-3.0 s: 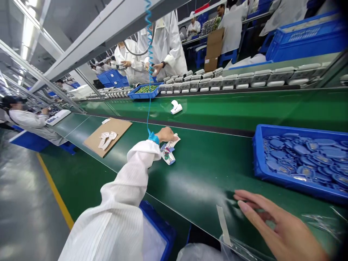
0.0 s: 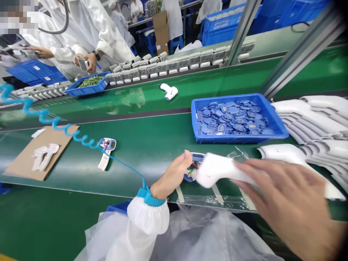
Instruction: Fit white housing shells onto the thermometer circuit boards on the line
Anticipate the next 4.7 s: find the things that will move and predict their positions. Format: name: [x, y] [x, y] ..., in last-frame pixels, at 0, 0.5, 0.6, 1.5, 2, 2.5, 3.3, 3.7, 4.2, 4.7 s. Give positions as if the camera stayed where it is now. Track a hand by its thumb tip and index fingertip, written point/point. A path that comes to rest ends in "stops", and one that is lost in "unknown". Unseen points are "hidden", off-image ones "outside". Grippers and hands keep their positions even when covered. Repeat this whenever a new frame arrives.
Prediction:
thermometer body with circuit board: [195, 167] [203, 170] [205, 165] [196, 163] [194, 163] [179, 148] [189, 147] [188, 150] [195, 166] [180, 168]
white housing shell: [223, 170] [205, 169] [205, 169] [195, 163] [192, 165] [180, 150] [190, 151] [189, 152] [197, 168] [181, 170]
small blue oval cover: hidden hidden hidden hidden hidden hidden [200, 137] [197, 138] [177, 160] [154, 162]
left hand: [198, 154]/[205, 160] [203, 177]/[195, 155] [198, 173]/[193, 153] [193, 174]/[192, 166] [184, 171]/[175, 167] [177, 153]/[173, 150] [196, 150]/[193, 140] [196, 151]/[194, 140] [190, 152]/[187, 159] [161, 144]/[165, 156]
right hand: [233, 177]/[230, 167] [205, 180]/[212, 184] [203, 179]/[209, 184] [181, 143]/[192, 164] [198, 129]/[199, 140] [207, 118]/[202, 116] [201, 134]/[197, 136] [197, 140]/[195, 138] [205, 168]/[201, 165] [186, 162]/[186, 181]

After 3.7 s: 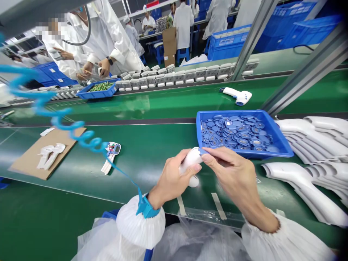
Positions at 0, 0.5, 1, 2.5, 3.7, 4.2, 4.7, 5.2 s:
thermometer body with circuit board: [190, 159] [197, 177] [181, 178] [138, 105] stops
thermometer body with circuit board: [111, 155] [111, 155] [111, 155] [131, 159] [210, 180] [202, 167] [204, 176] [209, 177]
white housing shell: [191, 162] [199, 179] [182, 180] [138, 105] stops
small blue oval cover: [202, 152] [181, 171] [158, 172] hidden hidden hidden hidden hidden
left hand: [201, 164]/[199, 153] [194, 164]/[191, 171] [166, 154]/[169, 166] [138, 170]/[133, 173] [209, 181]/[206, 176] [200, 169]/[195, 165] [200, 173]/[201, 173] [202, 179]/[207, 177]
right hand: [203, 153]/[200, 151] [209, 182]/[205, 178] [189, 174]/[189, 194] [174, 176]/[173, 169] [226, 172]/[219, 170] [249, 175]/[247, 174] [221, 167]/[213, 165] [217, 172]/[215, 176]

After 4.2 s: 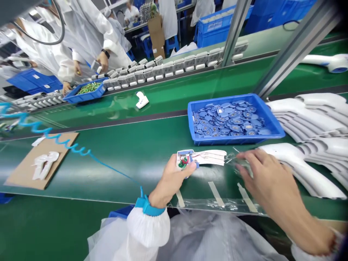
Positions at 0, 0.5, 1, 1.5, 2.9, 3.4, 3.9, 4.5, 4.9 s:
thermometer body with circuit board: [197, 158] [200, 168] [203, 168] [190, 152] [189, 166] [199, 178] [196, 175] [180, 183] [184, 176]
white housing shell: [291, 156] [291, 156] [291, 156] [291, 156] [233, 169] [203, 177] [201, 177] [187, 179] [192, 173]
left hand: [193, 160]/[190, 157] [194, 165]/[195, 164] [196, 170]/[201, 168] [183, 149]/[187, 151] [191, 157]/[196, 161] [212, 188]/[199, 163] [202, 182]/[198, 165] [198, 180]/[198, 175] [205, 176]/[200, 173]
right hand: [241, 161]/[239, 160] [212, 156]/[206, 155] [208, 161]/[208, 165] [244, 156]/[239, 155] [247, 178]/[246, 163] [203, 185]/[204, 180] [205, 185]/[199, 173] [183, 151]/[194, 171] [192, 145]/[196, 165]

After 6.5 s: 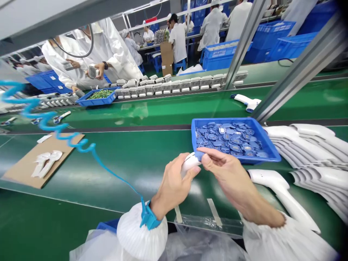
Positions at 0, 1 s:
thermometer body with circuit board: [191, 161] [194, 182]
white housing shell: [191, 164] [196, 184]
small blue oval cover: [200, 155] [178, 174]
left hand: [199, 166]/[198, 160] [186, 163]/[183, 178]
right hand: [200, 156]/[196, 151] [201, 190]/[199, 186]

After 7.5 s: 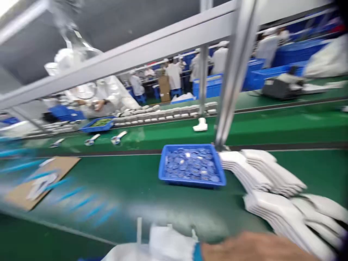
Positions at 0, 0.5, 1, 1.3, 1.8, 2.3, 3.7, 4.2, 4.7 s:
thermometer body with circuit board: [119, 137] [119, 137] [119, 137] [119, 137] [119, 137] [119, 137] [119, 137] [119, 137] [126, 151]
thermometer body with circuit board: [92, 140] [92, 140] [92, 140] [92, 140] [92, 140] [92, 140] [92, 140] [100, 156] [111, 176]
stack of white housing shells: [325, 208] [331, 203] [338, 197] [330, 203] [321, 221] [310, 213] hidden hidden hidden

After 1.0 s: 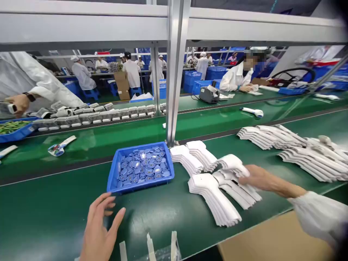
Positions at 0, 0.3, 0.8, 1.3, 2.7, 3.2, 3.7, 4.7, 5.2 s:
thermometer body with circuit board: [61, 146] [61, 146] [61, 146] [61, 146] [61, 146] [61, 146] [69, 164] [101, 230] [99, 242]
thermometer body with circuit board: [5, 152] [5, 152] [5, 152] [5, 152] [5, 152] [13, 178] [24, 214] [3, 224] [3, 224]
stack of white housing shells: [234, 165] [231, 170] [228, 183] [224, 180] hidden hidden hidden hidden hidden
left hand: [121, 208]/[113, 198] [116, 214]/[106, 208] [125, 213]/[117, 207] [177, 211]/[178, 196] [94, 131]/[87, 132] unknown
right hand: [240, 179]/[241, 180] [238, 182]/[239, 180] [231, 198]/[237, 193] [233, 194]/[235, 187] unknown

